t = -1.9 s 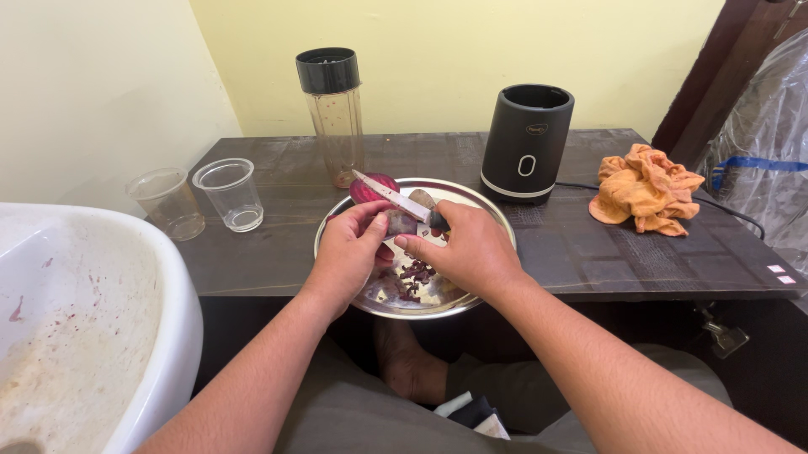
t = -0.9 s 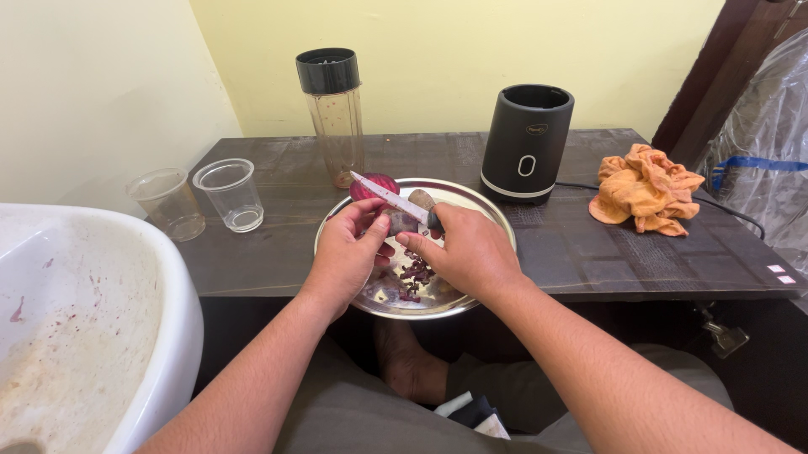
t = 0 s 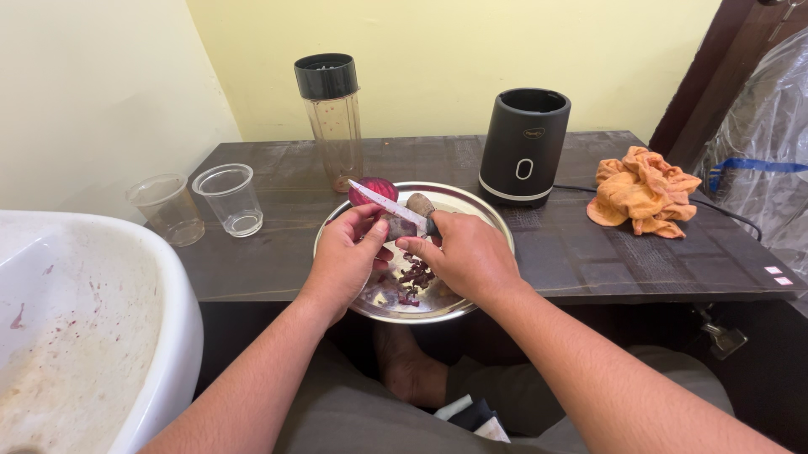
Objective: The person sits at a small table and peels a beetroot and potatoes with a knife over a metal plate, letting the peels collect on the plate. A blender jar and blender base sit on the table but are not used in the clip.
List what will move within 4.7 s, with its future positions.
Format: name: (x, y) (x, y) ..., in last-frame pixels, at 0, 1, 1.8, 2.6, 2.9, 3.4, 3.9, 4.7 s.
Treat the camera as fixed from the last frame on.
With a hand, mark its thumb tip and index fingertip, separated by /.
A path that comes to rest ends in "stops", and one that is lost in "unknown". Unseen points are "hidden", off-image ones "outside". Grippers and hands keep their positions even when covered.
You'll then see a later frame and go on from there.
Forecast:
left hand: (385, 222)/(388, 210) (385, 222)/(388, 210) (397, 242)/(388, 211) (395, 249)/(390, 207) stops
right hand: (398, 245)/(433, 243) (402, 240)/(431, 241) (409, 227)/(440, 241) (399, 244)/(446, 242) (400, 243)/(447, 245) (400, 240)/(441, 241) stops

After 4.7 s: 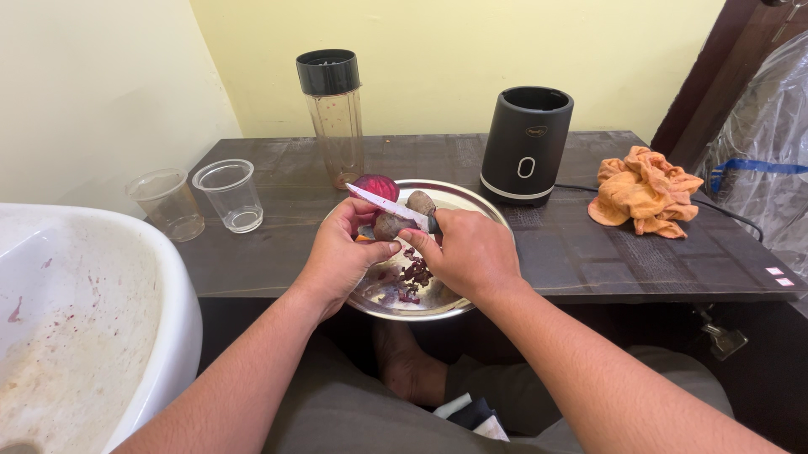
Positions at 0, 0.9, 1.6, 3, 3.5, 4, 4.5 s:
right hand: (401, 233)/(442, 243) (416, 215)/(448, 236) (399, 236)/(446, 236) (402, 237)/(438, 242) (400, 238)/(441, 246) (402, 236)/(441, 247) (396, 251)/(437, 230)

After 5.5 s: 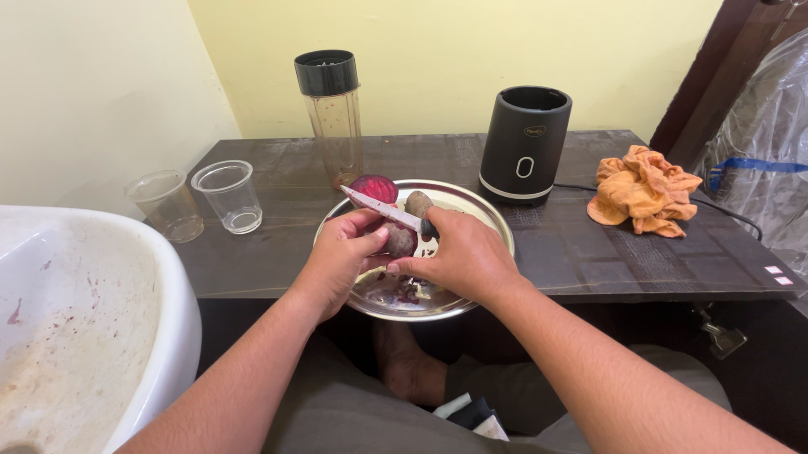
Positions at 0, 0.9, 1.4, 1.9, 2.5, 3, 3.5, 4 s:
left hand: (386, 229)/(399, 212) (381, 222)/(399, 217) (380, 224)/(393, 212) (381, 223)/(391, 211) (378, 224)/(392, 212) (373, 222)/(390, 208) stops
right hand: (391, 274)/(430, 234) (391, 267)/(427, 227) (392, 262)/(428, 235) (392, 261)/(429, 233) (397, 258)/(431, 239) (395, 254)/(429, 243) (395, 248)/(438, 235) (403, 231)/(441, 240)

